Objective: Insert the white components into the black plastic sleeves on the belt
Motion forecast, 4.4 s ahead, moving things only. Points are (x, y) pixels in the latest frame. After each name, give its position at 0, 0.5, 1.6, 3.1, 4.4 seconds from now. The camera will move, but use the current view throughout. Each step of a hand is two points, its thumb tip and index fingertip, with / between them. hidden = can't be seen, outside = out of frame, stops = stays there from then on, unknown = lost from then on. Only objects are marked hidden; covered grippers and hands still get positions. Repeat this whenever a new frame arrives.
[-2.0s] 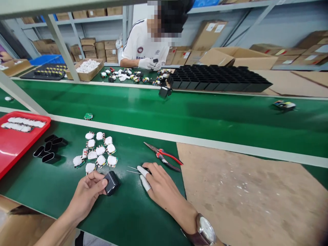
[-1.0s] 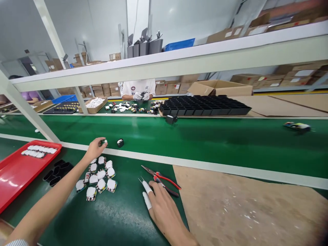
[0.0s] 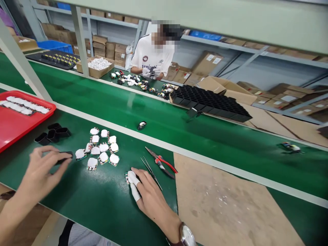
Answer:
black plastic sleeve: (64, 157) (111, 187) (110, 184) (112, 184) (115, 187)
white circuit component: (130, 178) (131, 179) (119, 188) (117, 183) (119, 183)
metal tweezers: (152, 174) (152, 174) (152, 174) (152, 174) (133, 184)
left hand: (76, 164)/(79, 160) (118, 201)/(122, 170) (113, 189)/(117, 170) (114, 189)/(118, 169) (116, 197)/(120, 178)
right hand: (136, 184)/(128, 174) (138, 186)/(133, 173) (132, 197)/(126, 186) (128, 193)/(122, 191) (144, 192)/(137, 189)

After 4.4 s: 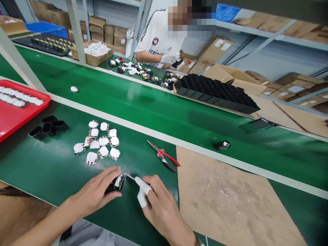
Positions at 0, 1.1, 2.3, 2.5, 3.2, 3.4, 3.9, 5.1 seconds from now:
black plastic sleeve: (116, 182) (114, 183) (115, 182) (116, 182) (117, 182) (116, 181) (127, 162) (142, 115)
white circuit component: (119, 181) (117, 181) (118, 181) (118, 181) (120, 181) (121, 180) hidden (144, 113)
white circuit component: (74, 89) (74, 89) (74, 89) (74, 89) (74, 89) (74, 89) (74, 89) (145, 168)
metal tweezers: (134, 179) (131, 186) (135, 184) (136, 183) (139, 182) (145, 168) (143, 164) (151, 158)
left hand: (117, 192)/(120, 173) (116, 190)/(120, 166) (116, 190)/(120, 167) (117, 190)/(120, 168) (117, 192)/(121, 170) (115, 189)/(124, 184) (110, 155)/(107, 155) (140, 170)/(147, 155)
right hand: (146, 188)/(139, 184) (148, 201)/(140, 207) (152, 199)/(146, 208) (151, 199)/(145, 208) (154, 196)/(147, 203) (156, 177)/(147, 174) (153, 171)/(144, 165) (159, 169)/(151, 162)

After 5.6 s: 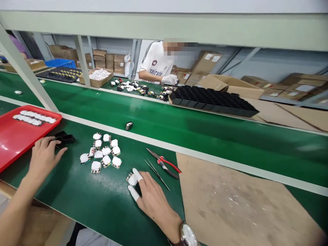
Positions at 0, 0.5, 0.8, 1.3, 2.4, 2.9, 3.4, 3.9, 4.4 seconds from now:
black plastic sleeve: (58, 142) (58, 144) (84, 151) (117, 183) (115, 186) (113, 188) (118, 186) stops
white circuit component: (132, 180) (134, 179) (135, 179) (136, 183) (122, 188) (120, 187) (122, 186) (121, 185) (120, 184)
metal tweezers: (157, 174) (157, 174) (157, 174) (157, 174) (157, 174) (157, 174) (137, 189) stops
left hand: (65, 145)/(61, 141) (64, 142)/(61, 145) (84, 159)/(82, 159) (120, 196)/(121, 171) (120, 195)/(120, 171) (116, 194)/(119, 177) (117, 194)/(120, 183) (117, 194)/(117, 177) (117, 195)/(118, 176)
right hand: (134, 184)/(133, 174) (144, 189)/(134, 178) (139, 186)/(136, 175) (141, 189)/(138, 177) (133, 197)/(125, 187) (129, 192)/(125, 180) (147, 194)/(138, 188) (148, 196)/(140, 199) (145, 197)/(139, 202)

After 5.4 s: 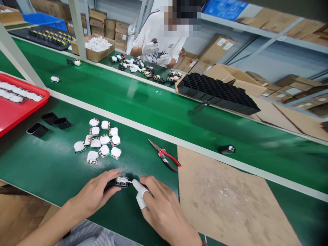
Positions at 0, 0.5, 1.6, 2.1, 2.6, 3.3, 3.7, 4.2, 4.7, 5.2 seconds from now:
black plastic sleeve: (119, 182) (121, 182) (164, 122) stops
black plastic sleeve: (62, 123) (62, 123) hidden (98, 161) (114, 180) (114, 180) (114, 180) (115, 175) (118, 176) (119, 179)
white circuit component: (122, 180) (124, 181) (165, 121) stops
white circuit component: (116, 152) (116, 152) (116, 152) (115, 152) (129, 160) (127, 165) (128, 171) (134, 175) (129, 182) (126, 181)
white circuit component: (55, 79) (55, 79) (55, 79) (55, 79) (55, 79) (79, 121) (72, 130) stops
metal tweezers: (134, 182) (145, 165) (147, 155) (151, 161) stops
left hand: (116, 188)/(118, 170) (115, 187)/(123, 187) (85, 113)/(80, 106) (102, 163)/(102, 162) (112, 109)/(111, 104) (82, 123)/(84, 117) (106, 191)/(120, 172) (119, 193)/(127, 162) (120, 181)/(129, 164) (120, 184)/(129, 163)
right hand: (148, 191)/(141, 199) (155, 171)/(146, 166) (161, 167)/(151, 160) (120, 160)/(118, 156) (138, 171)/(131, 163) (136, 176)/(131, 172) (133, 179)/(127, 168) (139, 182)/(136, 170) (135, 191)/(132, 175) (133, 189)/(129, 172)

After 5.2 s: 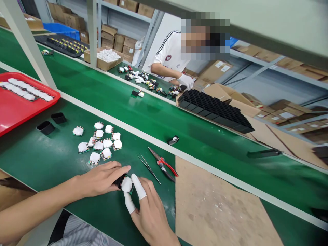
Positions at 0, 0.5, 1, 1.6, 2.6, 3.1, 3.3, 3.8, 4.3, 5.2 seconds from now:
metal tweezers: (150, 169) (150, 169) (150, 169) (150, 169) (148, 165) (137, 183) (137, 183) (135, 185) (141, 187) (137, 184)
left hand: (120, 186)/(131, 167) (121, 186)/(131, 166) (122, 185)/(133, 166) (123, 186)/(133, 167) (119, 186)/(128, 168) (121, 188)/(129, 166) (121, 187)/(129, 166) (120, 187)/(130, 167) (122, 194)/(123, 184) (122, 195)/(131, 169)
right hand: (133, 193)/(130, 175) (134, 193)/(127, 175) (138, 194)/(129, 175) (141, 198)/(130, 188) (147, 175)/(147, 163) (151, 194)/(144, 199) (150, 192)/(143, 198) (151, 196)/(143, 204) (160, 204)/(152, 211) (154, 204)/(143, 205)

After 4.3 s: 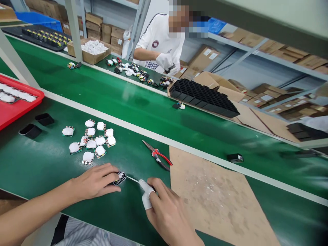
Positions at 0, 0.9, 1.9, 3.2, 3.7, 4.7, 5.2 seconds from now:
black plastic sleeve: (118, 178) (118, 181) (141, 175) (161, 122) stops
black plastic sleeve: (45, 120) (45, 120) (45, 120) (46, 115) (112, 170) (112, 178) (114, 177)
white circuit component: (120, 177) (121, 181) hidden (162, 120) stops
white circuit component: (111, 141) (111, 141) (111, 141) (110, 142) (128, 165) (131, 170) (132, 183)
white circuit component: (109, 133) (109, 133) (109, 133) (109, 133) (128, 154) (112, 141) (112, 141)
metal tweezers: (137, 181) (133, 178) (142, 164) (150, 167) stops
left hand: (118, 190)/(119, 180) (119, 191)/(126, 164) (116, 166)/(114, 167) (56, 116)/(52, 118) (115, 178)/(122, 162) (115, 194)/(123, 166) (117, 187)/(124, 166)
right hand: (155, 195)/(148, 203) (150, 196)/(140, 198) (144, 168)/(139, 159) (117, 154)/(112, 148) (134, 174)/(130, 166) (134, 174)/(130, 163) (137, 188)/(135, 174)

